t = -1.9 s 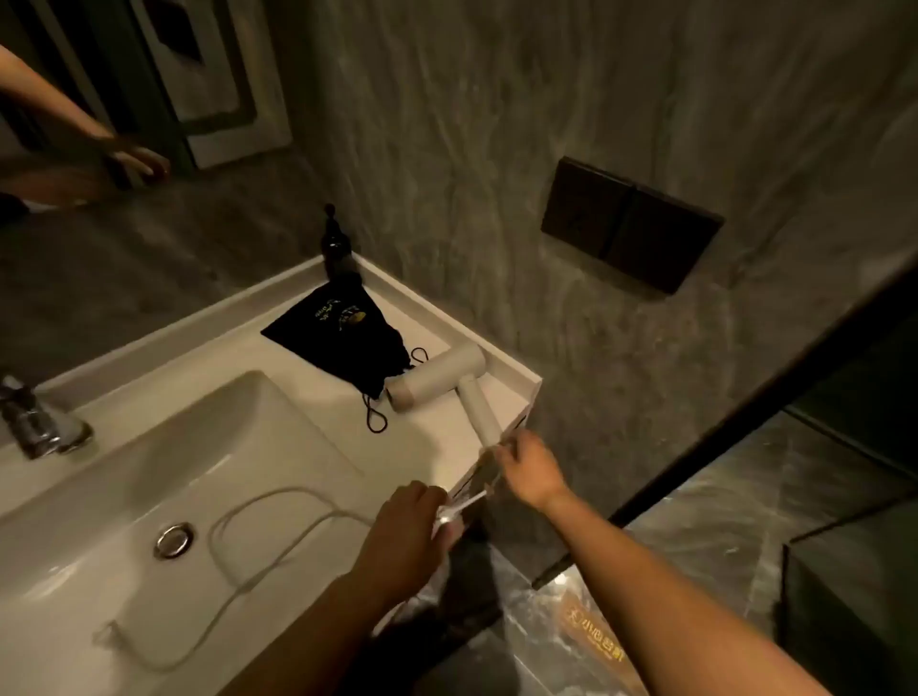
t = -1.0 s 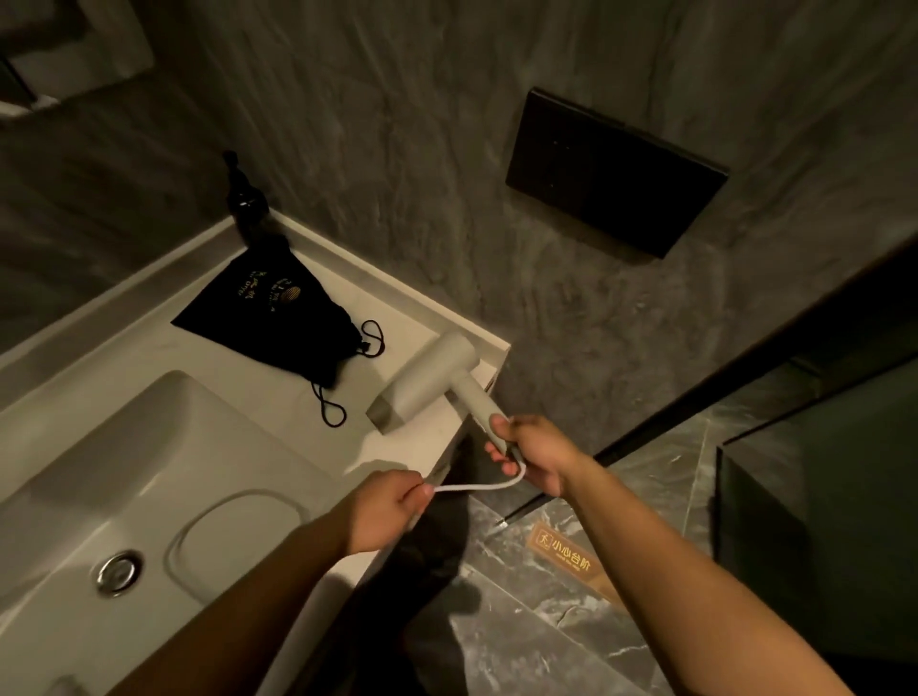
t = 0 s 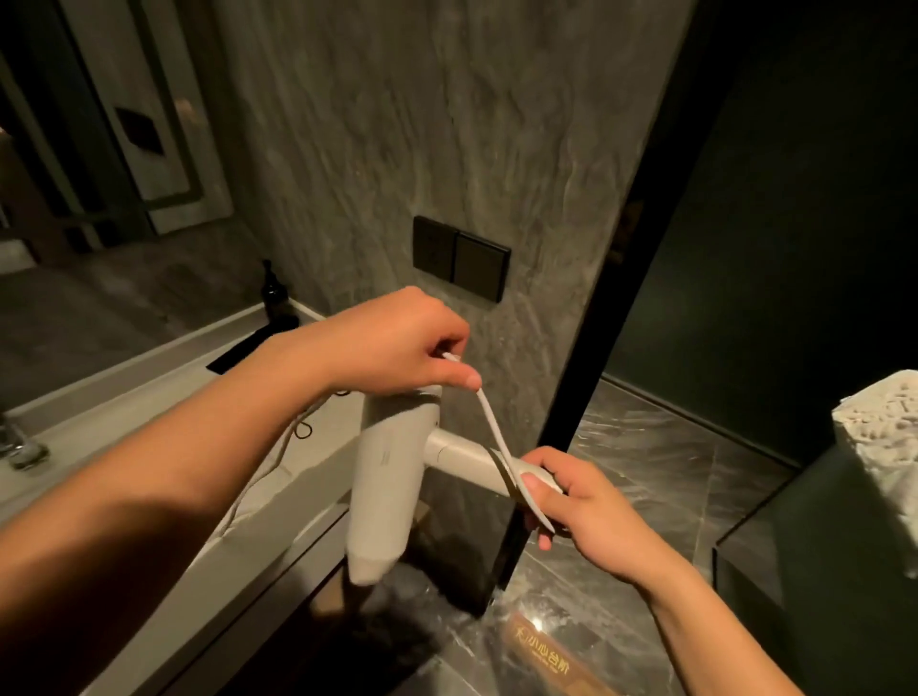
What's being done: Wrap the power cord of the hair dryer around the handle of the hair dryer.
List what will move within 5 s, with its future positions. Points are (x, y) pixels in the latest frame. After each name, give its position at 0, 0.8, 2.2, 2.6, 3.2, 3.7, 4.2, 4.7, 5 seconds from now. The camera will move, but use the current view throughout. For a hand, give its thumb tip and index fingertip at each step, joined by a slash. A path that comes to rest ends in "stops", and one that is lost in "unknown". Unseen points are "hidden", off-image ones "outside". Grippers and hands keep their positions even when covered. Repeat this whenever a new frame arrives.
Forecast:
white hair dryer with cord: (417, 455) (480, 401) (426, 367) (358, 431) (451, 345) (409, 374) (357, 419) (455, 356) (478, 361)
left hand: (482, 381)/(440, 369) (462, 521)/(451, 540) (454, 464)/(441, 476) (430, 390)/(398, 363) (437, 444)/(433, 467) (402, 449)/(382, 448) (439, 373)/(417, 346) (457, 429)/(462, 451) (452, 453)/(449, 480)
right hand: (520, 476)/(511, 489) (549, 460)/(534, 484) (488, 419)/(483, 458) (443, 453)/(458, 483) (492, 426)/(461, 434) (458, 443)/(462, 453) (446, 450)/(420, 443) (525, 431)/(490, 421) (529, 423)/(512, 412)

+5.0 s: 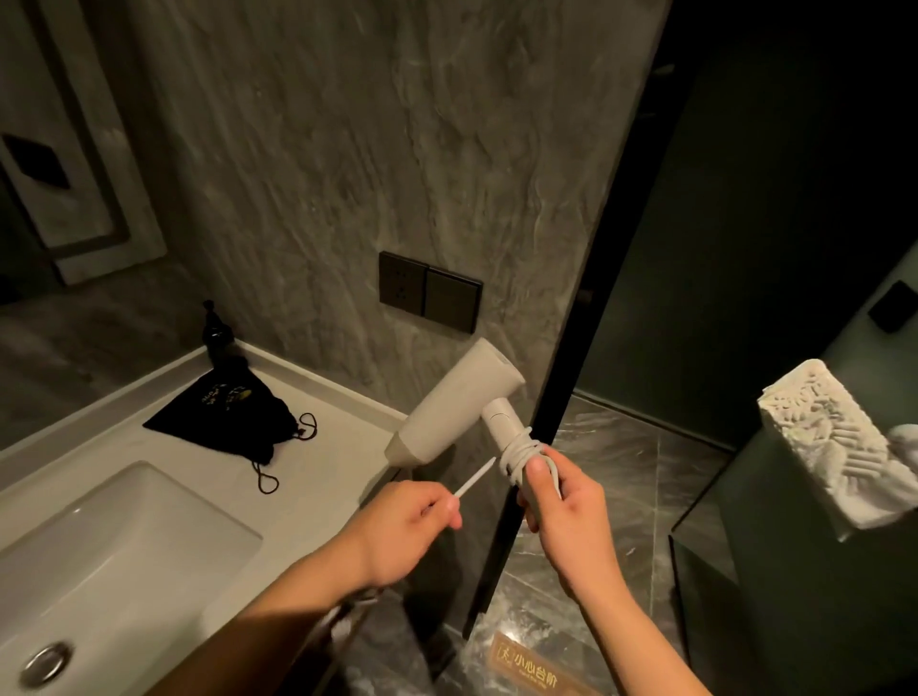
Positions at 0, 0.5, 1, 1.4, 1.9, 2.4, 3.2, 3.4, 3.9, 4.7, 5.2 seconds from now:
white hair dryer with cord: (473, 400) (402, 464) (396, 509) (427, 372) (433, 413) (386, 502) (482, 374) (448, 418) (385, 517) (475, 403) (365, 507)
left hand: (458, 499)/(458, 527) (441, 427)/(409, 424) (453, 436)/(387, 425) (441, 460)/(426, 507) (432, 440)/(404, 446) (446, 431)/(419, 414) (451, 459)/(436, 473) (434, 412)/(408, 419) (433, 398)/(384, 378) (451, 469)/(433, 481) (443, 415)/(427, 410)
right hand: (533, 459)/(512, 448) (479, 468)/(475, 454) (496, 494)/(468, 483) (505, 419)/(482, 418) (476, 453)/(489, 427) (482, 502)/(459, 484) (525, 422)/(529, 411) (497, 451)/(511, 427) (479, 512)/(458, 508) (514, 437)/(519, 434) (443, 516)/(434, 483)

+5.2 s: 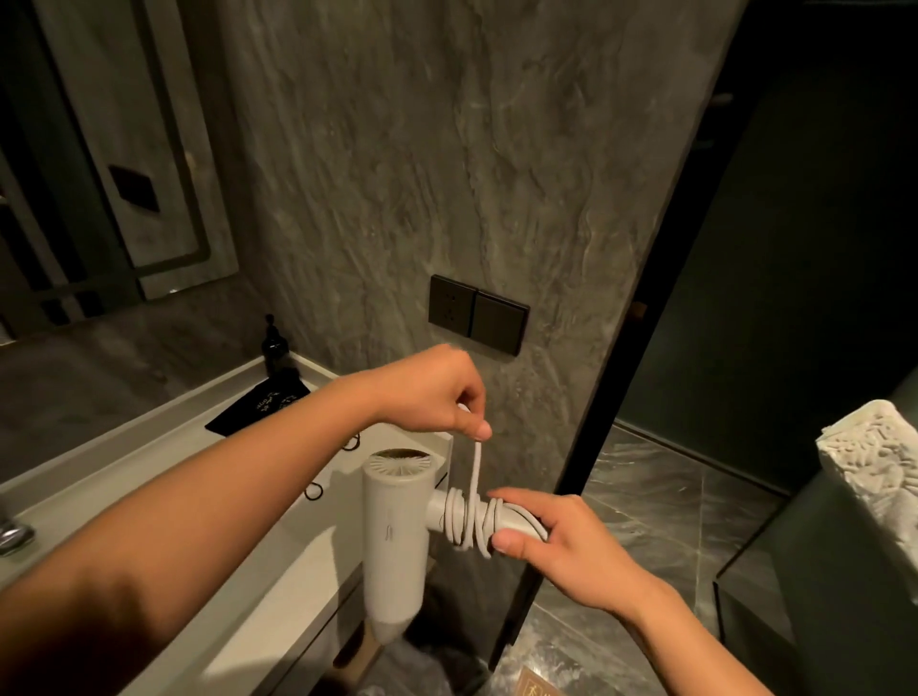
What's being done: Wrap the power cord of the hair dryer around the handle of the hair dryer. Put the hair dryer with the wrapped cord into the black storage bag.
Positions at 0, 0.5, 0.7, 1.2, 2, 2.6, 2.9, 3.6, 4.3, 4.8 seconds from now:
white hair dryer with cord: (416, 517) (466, 399) (483, 407) (415, 522) (440, 506) (417, 459) (411, 449) (435, 480) (432, 479) (425, 467)
black drawstring storage bag: (261, 406) (261, 406) (261, 406) (261, 406) (261, 406) (276, 400) (275, 403) (309, 458) stops
left hand: (493, 433)/(476, 428) (468, 483)/(481, 505) (487, 512)/(485, 525) (502, 492)/(511, 452) (358, 454)/(360, 462) (331, 439)/(303, 439) (313, 450)/(304, 445) (348, 527)/(341, 510) (374, 505)/(363, 501) (369, 494)/(358, 498)
right hand: (490, 532)/(480, 499) (539, 451)/(521, 439) (534, 459)/(529, 447) (464, 533)/(473, 525) (488, 514)/(489, 553) (440, 475)/(443, 511) (434, 469)/(433, 502) (459, 501)/(453, 537) (454, 503)/(443, 542) (445, 490)/(435, 530)

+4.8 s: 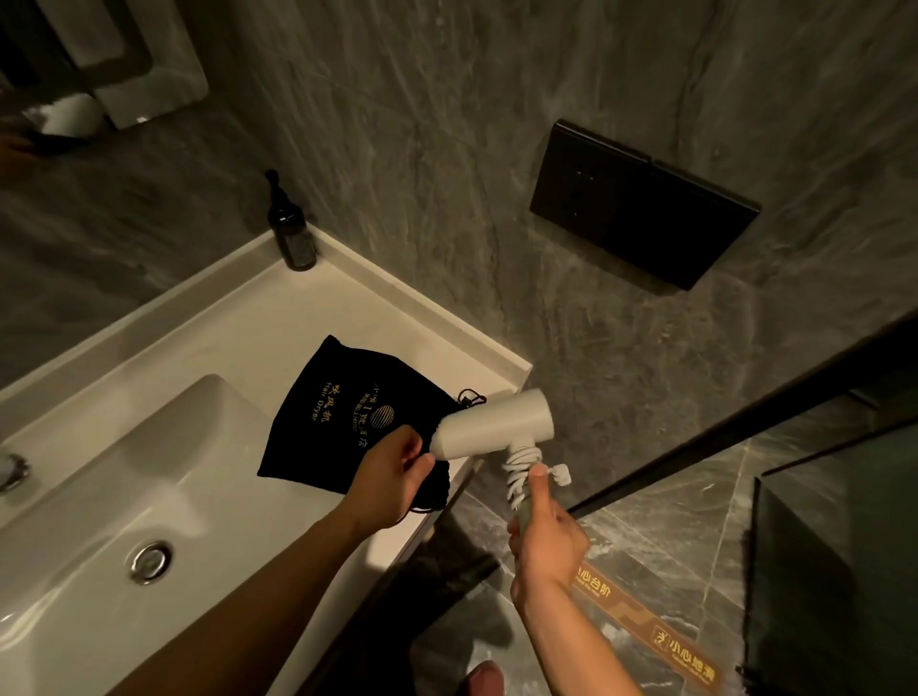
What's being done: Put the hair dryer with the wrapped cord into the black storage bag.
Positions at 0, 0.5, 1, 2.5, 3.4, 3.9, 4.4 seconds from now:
white hair dryer with cord: (506, 429) (480, 440) (467, 439) (464, 408) (462, 432) (426, 445) (410, 462)
black drawstring storage bag: (354, 418) (347, 419) (346, 416) (381, 385) (401, 395) (382, 395) (378, 399)
left hand: (429, 456)/(416, 462) (445, 433)/(421, 420) (431, 383)/(433, 412) (470, 366)/(462, 378) (434, 447)/(433, 457) (394, 472)/(399, 465) (372, 500)/(374, 476)
right hand: (536, 467)/(521, 518) (509, 473)/(504, 527) (489, 478)/(487, 503) (480, 414)/(497, 468) (459, 442)/(442, 443) (418, 460)/(419, 448) (436, 432)/(466, 400)

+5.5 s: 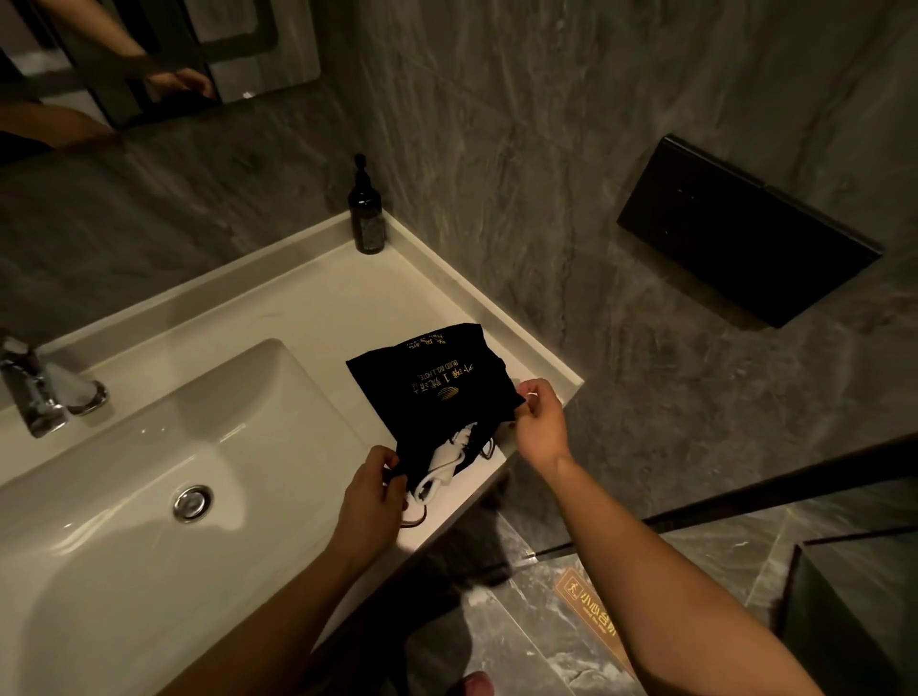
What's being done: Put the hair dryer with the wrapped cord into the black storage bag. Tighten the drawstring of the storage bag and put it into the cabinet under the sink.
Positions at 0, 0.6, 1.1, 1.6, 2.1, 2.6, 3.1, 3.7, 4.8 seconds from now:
white hair dryer with cord: (446, 458) (447, 410) (451, 360) (451, 373) (452, 386) (452, 399) hidden hidden hidden
black drawstring storage bag: (435, 392) (448, 392) (447, 391) (447, 379) (445, 418) (450, 391) (461, 370) (466, 376) (462, 452)
left hand: (397, 473)/(401, 466) (376, 406)/(385, 403) (379, 327)/(398, 323) (366, 293)/(393, 293) (426, 280)/(442, 290) (429, 269)/(447, 277) (404, 278)/(407, 287) (324, 258)/(335, 274) (425, 423)/(415, 447)
right hand: (525, 416)/(512, 399) (486, 386)/(492, 374) (548, 355)/(524, 351) (607, 362)/(575, 344) (439, 421)/(446, 439) (536, 438)/(529, 449) (566, 345)/(552, 379) (699, 358)/(705, 389) (556, 440)/(557, 455)

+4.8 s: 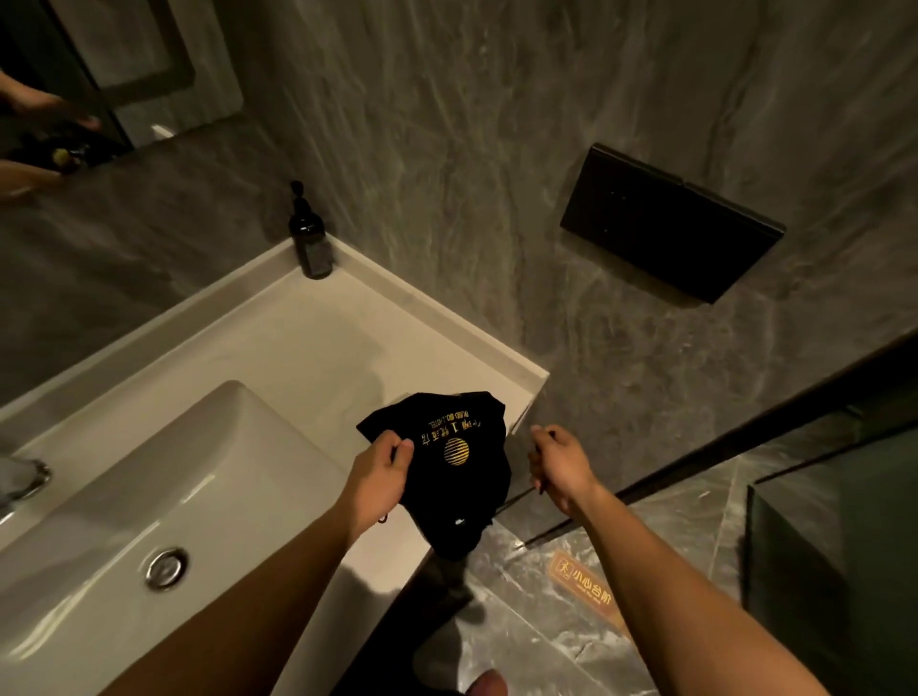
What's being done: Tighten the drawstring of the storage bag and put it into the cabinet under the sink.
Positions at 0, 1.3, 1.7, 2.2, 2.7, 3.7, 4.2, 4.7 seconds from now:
black drawstring storage bag: (449, 461) (469, 482) (563, 523) (558, 555) (479, 514) (461, 502) (455, 482) (450, 474)
left hand: (408, 439)/(402, 464) (447, 546)/(428, 528) (482, 600)/(465, 549) (478, 581)/(468, 532) (456, 555)/(452, 527) (454, 554)/(458, 531) (451, 549)/(456, 530) (459, 550)/(453, 528)
right hand: (534, 432)/(538, 447) (487, 520)/(481, 515) (592, 563)/(581, 552) (580, 579)/(573, 573) (489, 532)/(485, 528) (463, 535)/(481, 505) (468, 505)/(480, 479) (459, 493)/(472, 465)

